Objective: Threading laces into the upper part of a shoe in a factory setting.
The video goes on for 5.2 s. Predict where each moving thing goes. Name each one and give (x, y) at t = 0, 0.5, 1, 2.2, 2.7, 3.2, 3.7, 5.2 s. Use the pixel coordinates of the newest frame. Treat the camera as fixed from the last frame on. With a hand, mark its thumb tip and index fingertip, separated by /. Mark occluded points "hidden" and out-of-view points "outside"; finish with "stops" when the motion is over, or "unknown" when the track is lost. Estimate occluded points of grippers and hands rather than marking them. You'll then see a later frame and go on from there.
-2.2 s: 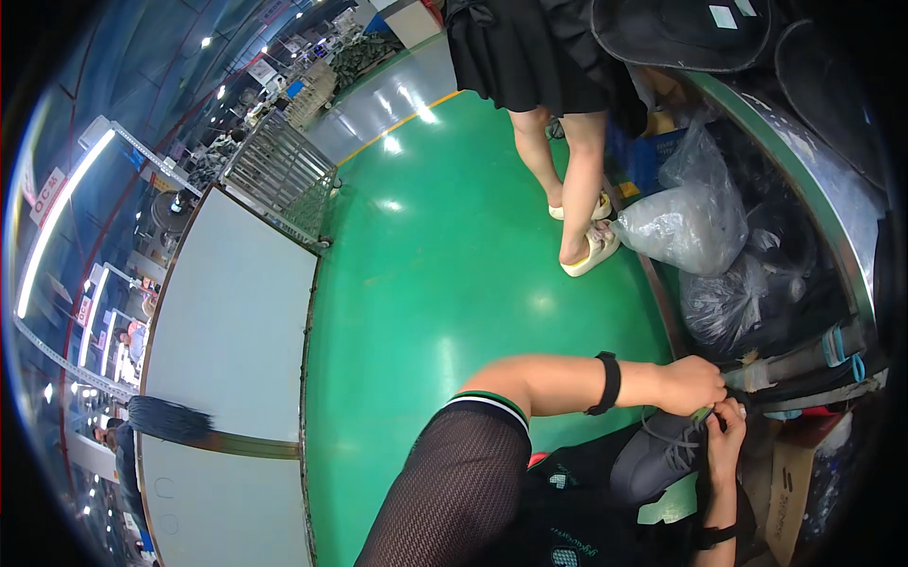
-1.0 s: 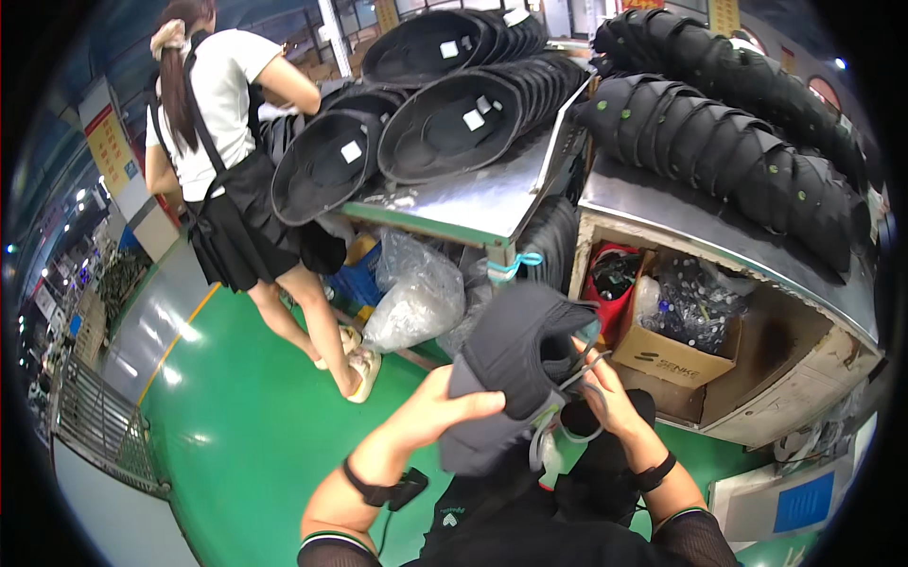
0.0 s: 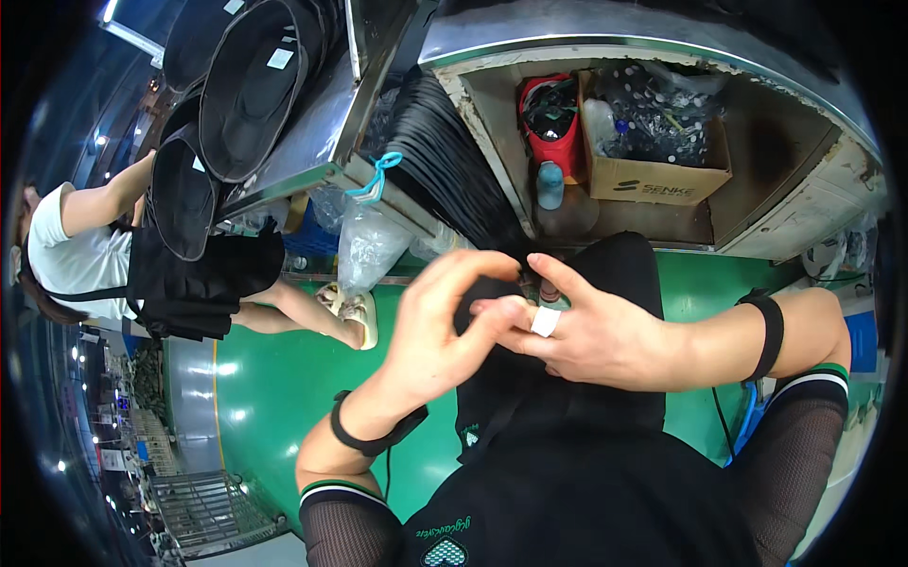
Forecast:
strip of white tape: (545, 322) (548, 348) (558, 357) (553, 363) (552, 371) (554, 391) (559, 393) (554, 399)
left hand: (513, 304)/(507, 272) (540, 366)/(539, 329) (558, 366)/(550, 342) (544, 367)/(545, 351) (541, 373)/(542, 362) (546, 392)/(542, 381) (552, 394)/(543, 380) (544, 391)/(542, 381)
right hand: (558, 351)/(547, 342) (582, 366)/(571, 344) (590, 366)/(552, 336) (590, 375)/(588, 359) (587, 378)/(576, 361) (585, 404)/(557, 375) (595, 386)/(560, 379) (591, 396)/(547, 382)

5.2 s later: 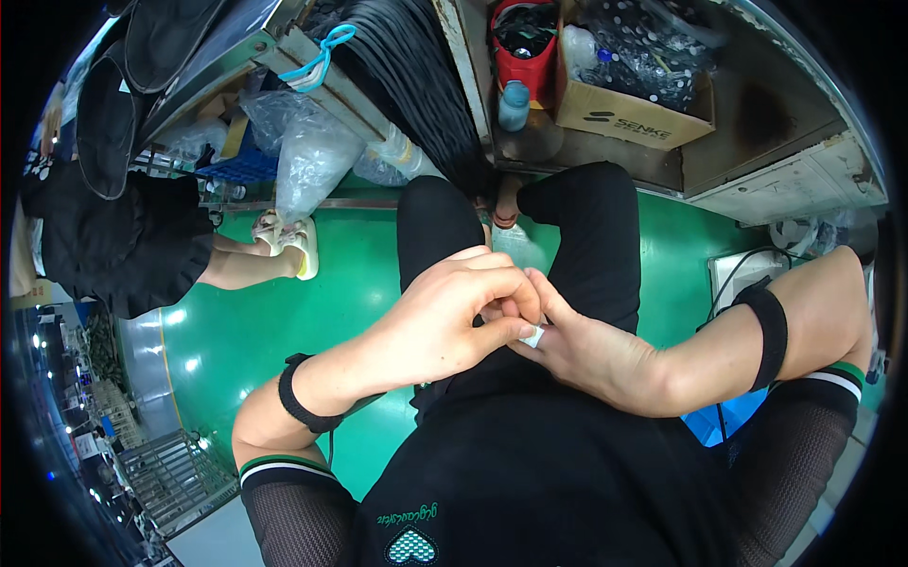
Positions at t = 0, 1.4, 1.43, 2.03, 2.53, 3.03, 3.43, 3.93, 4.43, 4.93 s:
strip of white tape: (532, 337) (530, 346) (530, 346) (527, 357) (528, 342) (524, 332) (518, 350) (518, 362) (511, 354) (474, 245)
left hand: (524, 328)/(522, 316) (520, 345)/(518, 332) (520, 346)/(517, 333) (520, 359)/(510, 346) (498, 362)/(513, 358) (509, 379)/(502, 367) (485, 368)/(493, 372) (498, 364)/(505, 359) (500, 321)/(495, 319) (477, 270)/(474, 264)
right hand: (572, 335)/(519, 316) (573, 333)/(519, 326) (574, 333)/(520, 327) (575, 336)/(521, 336) (563, 345)/(545, 320) (552, 340)/(553, 332) (569, 357)/(572, 346) (562, 370)/(564, 350) (534, 388)/(486, 365) (561, 350)/(477, 354)

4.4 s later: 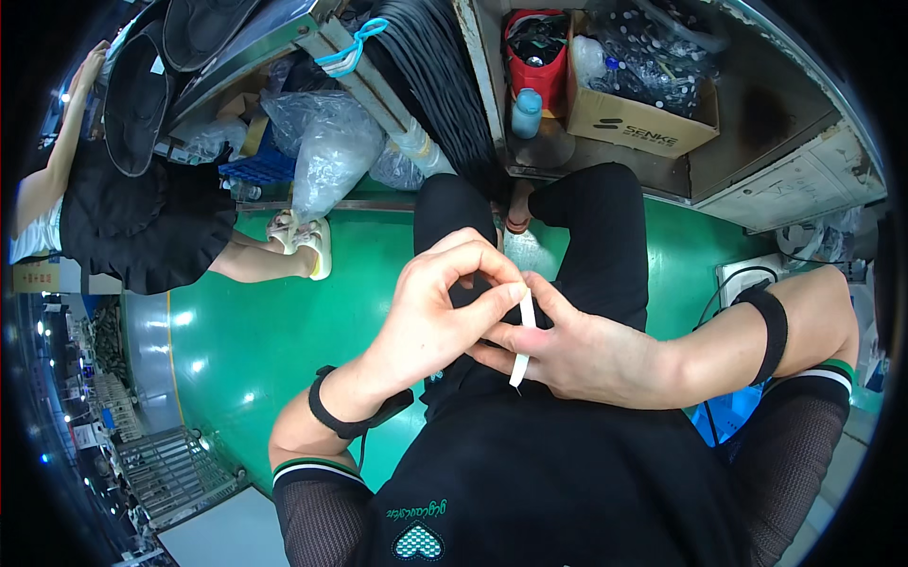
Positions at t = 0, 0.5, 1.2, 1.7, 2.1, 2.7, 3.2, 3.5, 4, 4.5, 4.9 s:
strip of white tape: (525, 329) (489, 224) hidden hidden hidden hidden (529, 334) (529, 324) (526, 315) (525, 311) (520, 310)
left hand: (515, 291)/(510, 289) (492, 246)/(489, 242) (509, 324)/(507, 314) (507, 339)/(509, 328) (502, 346)/(513, 333) (501, 358)/(521, 345) (503, 364)/(528, 336) (520, 325)/(517, 297) (517, 347)/(513, 289) (507, 331)/(512, 324) (505, 324)/(508, 316)
right hand: (546, 368)/(499, 344) (573, 330)/(490, 333) (545, 359)/(511, 329) (551, 360)/(517, 335) (548, 364)/(524, 345) (548, 364)/(520, 346) (560, 346)/(542, 331) (571, 335)/(547, 312) (562, 329)/(551, 313) (559, 332)/(559, 321) (556, 336)/(544, 319)

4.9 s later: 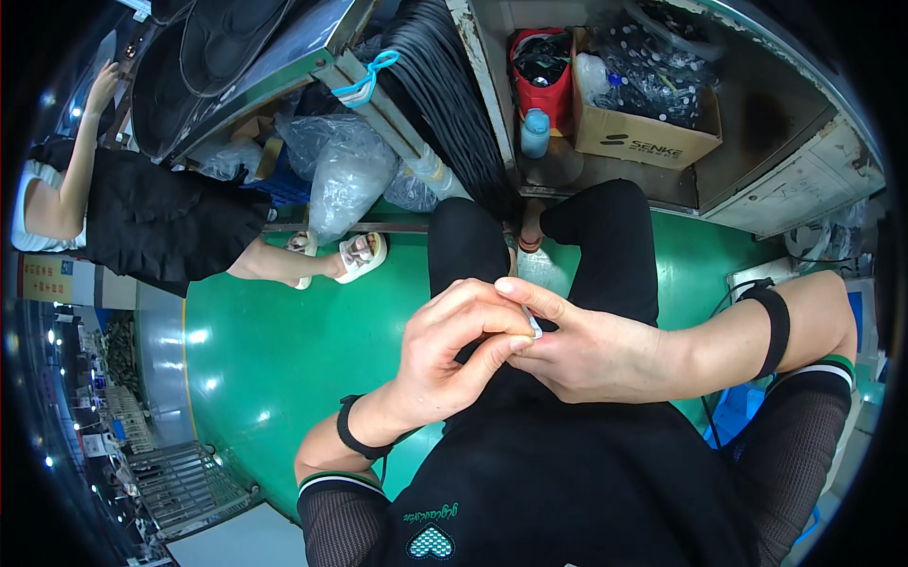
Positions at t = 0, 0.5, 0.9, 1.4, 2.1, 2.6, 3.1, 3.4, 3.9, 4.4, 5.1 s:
strip of white tape: (533, 326) (544, 339) (548, 328) (553, 314) (531, 278) (538, 270) (537, 295) (539, 306) (544, 297) (546, 270) (548, 280)
left hand: (520, 339)/(522, 331) (519, 360)/(537, 346) (541, 328)/(543, 307) (500, 322)/(526, 239) (518, 301)/(518, 296) (541, 333)/(552, 314) (500, 302)/(526, 270) (540, 295)/(538, 278) (546, 334)/(537, 240) (512, 289)/(543, 319) (531, 314)/(551, 324)
right hand: (568, 350)/(556, 334) (569, 353)/(545, 332) (576, 344)/(552, 320) (553, 352)/(535, 333) (587, 306)/(585, 298) (591, 301)/(547, 283) (598, 306)/(585, 289) (596, 318)/(571, 292) (603, 309)/(589, 299) (596, 303)/(594, 296) (600, 302)/(602, 299)

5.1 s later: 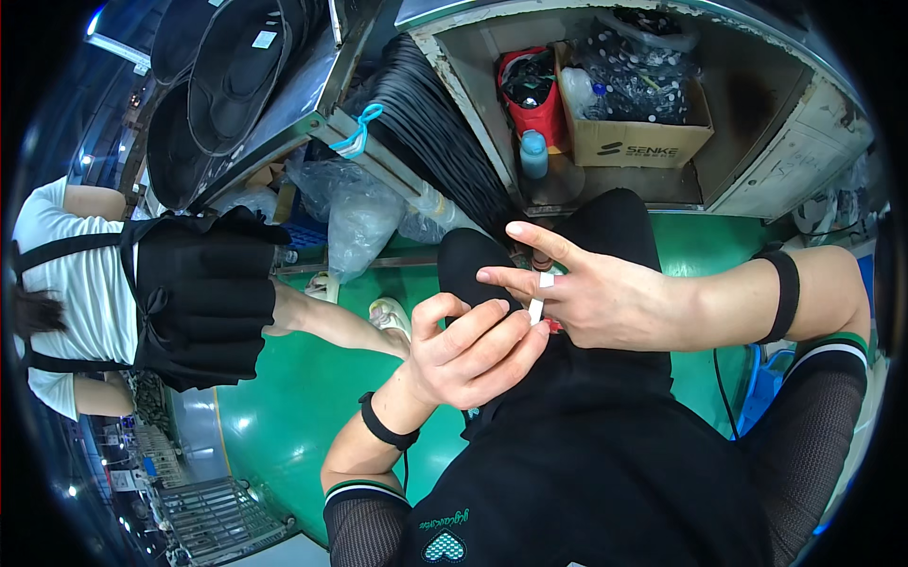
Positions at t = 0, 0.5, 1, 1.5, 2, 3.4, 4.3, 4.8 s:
strip of white tape: (541, 296) (544, 324) (546, 352) (553, 361) (564, 346) (556, 323) (539, 277) hidden
left hand: (525, 329)/(542, 336) (541, 338)/(553, 326) (553, 338)/(554, 332) (560, 340)/(552, 332) (531, 371)/(534, 314) (555, 335)/(551, 311) (523, 288)/(526, 258) (490, 257)/(498, 244)
right hand: (595, 311)/(597, 308) (584, 342)/(560, 326) (578, 357)/(514, 352) (599, 342)/(561, 330) (589, 335)/(522, 343) (588, 328)/(553, 308) (552, 307)/(545, 293) unknown

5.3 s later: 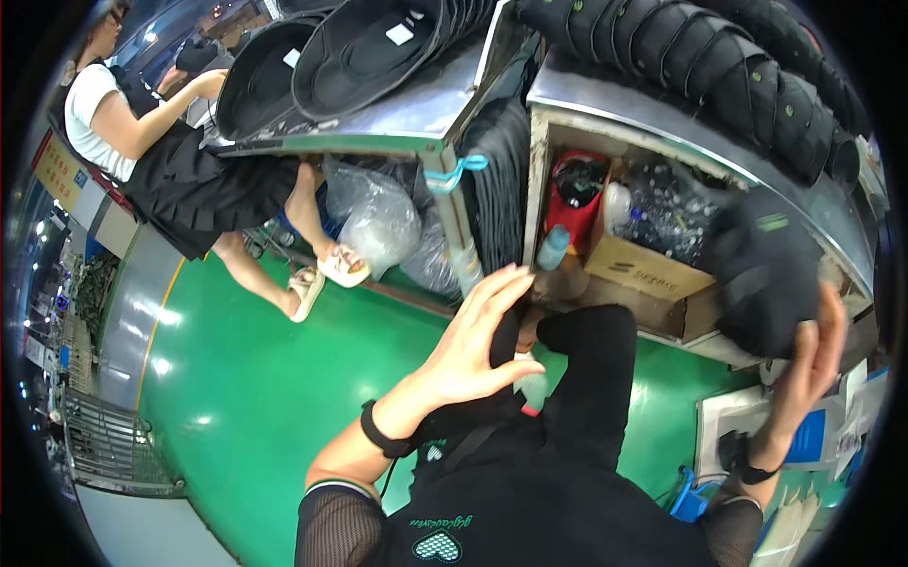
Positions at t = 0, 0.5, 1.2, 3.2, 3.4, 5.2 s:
grey and black shoe upper with green marks: (766, 272) (482, 344) stops
grey shoelace: hidden hidden hidden (391, 465) (320, 533) (487, 348)
left hand: (537, 366)/(532, 283) (479, 317)/(458, 288) (480, 322)/(457, 290) (250, 496)/(251, 496) (268, 540)/(268, 537) (327, 368)/(335, 360)
right hand: (808, 309)/(812, 274) (497, 317)/(513, 289) (551, 235)/(548, 233) (602, 359)/(595, 356) (659, 276)/(652, 274) (642, 314)/(630, 304)

